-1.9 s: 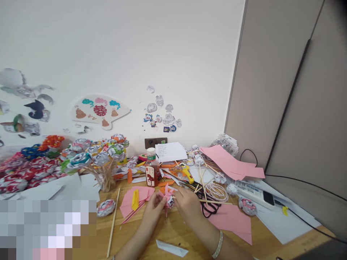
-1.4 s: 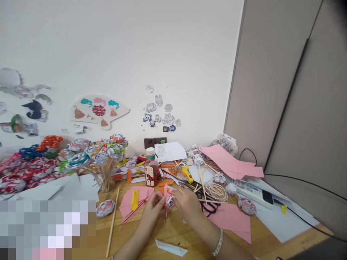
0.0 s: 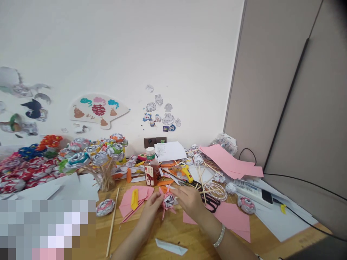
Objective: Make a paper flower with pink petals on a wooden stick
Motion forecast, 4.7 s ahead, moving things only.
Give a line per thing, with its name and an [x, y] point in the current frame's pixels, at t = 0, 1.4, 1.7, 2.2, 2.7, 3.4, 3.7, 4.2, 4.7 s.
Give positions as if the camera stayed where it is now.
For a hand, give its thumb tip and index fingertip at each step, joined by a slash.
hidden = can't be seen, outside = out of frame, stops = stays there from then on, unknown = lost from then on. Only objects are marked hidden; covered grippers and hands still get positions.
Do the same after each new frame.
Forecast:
right hand: [174, 195]/[171, 194] [171, 198]/[172, 203] [170, 200]/[170, 201] [170, 201]/[171, 205] [169, 201]/[170, 204] [174, 191]/[172, 192] [176, 191]/[174, 193] [173, 195]/[171, 198] [172, 196]/[171, 197]

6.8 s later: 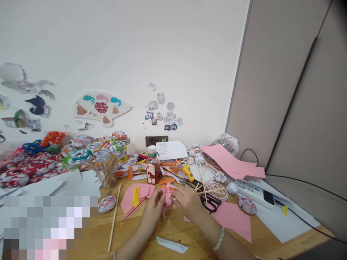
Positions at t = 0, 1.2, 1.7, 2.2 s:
left hand: [167, 194]/[166, 198] [170, 195]/[172, 195] [168, 195]/[170, 189] unknown
right hand: [172, 195]/[175, 199] [179, 194]/[180, 200] [180, 192]/[180, 200] [172, 195]/[173, 196]

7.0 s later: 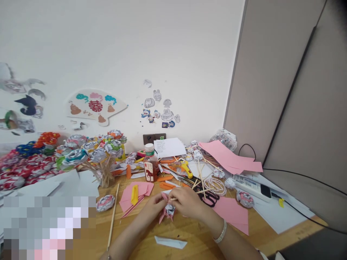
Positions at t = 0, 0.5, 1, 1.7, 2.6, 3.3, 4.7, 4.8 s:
pink and white paper flower: [168, 207] [167, 209] [165, 190] [169, 188] [166, 189] [165, 189] [167, 198] [167, 198]
right hand: [169, 200]/[171, 202] [170, 199]/[169, 199] [177, 185]/[173, 182] [179, 186]/[173, 185] [176, 189]/[172, 189] [173, 189]/[170, 188] [171, 198]/[176, 202] [170, 198]/[177, 203]

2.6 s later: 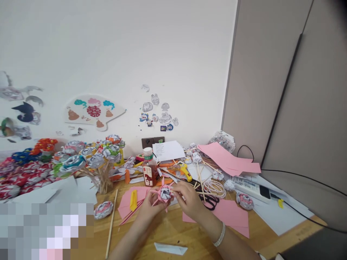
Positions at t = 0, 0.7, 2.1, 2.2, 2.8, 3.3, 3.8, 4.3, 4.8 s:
pink and white paper flower: [165, 194] [164, 193] [166, 203] [166, 203] [167, 202] [166, 199] [167, 198] [164, 194] [160, 190]
left hand: [169, 201]/[161, 193] [160, 192]/[163, 190] unknown
right hand: [175, 193]/[171, 194] [172, 193]/[169, 192] [171, 202]/[176, 206] [170, 203]/[176, 207] [172, 201]/[171, 202] [172, 200]/[171, 192] [171, 199]/[173, 194] [173, 192]/[174, 189] [171, 194]/[168, 190]

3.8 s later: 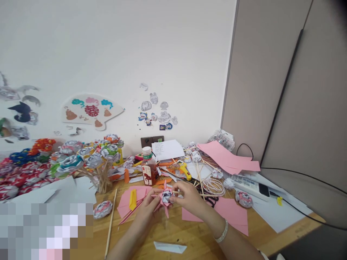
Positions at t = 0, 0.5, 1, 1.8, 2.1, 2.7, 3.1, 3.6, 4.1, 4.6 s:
pink and white paper flower: [166, 197] [163, 193] [159, 189] [163, 194] [160, 193] [166, 197] stops
left hand: [164, 194]/[164, 192] [159, 191]/[161, 189] [156, 191]/[155, 179] [166, 202]/[162, 186] [163, 199]/[160, 186] [165, 203]/[164, 192] stops
right hand: [170, 198]/[172, 193] [172, 191]/[173, 188] [170, 193]/[167, 189] [169, 195]/[168, 196] [172, 191]/[167, 191] stops

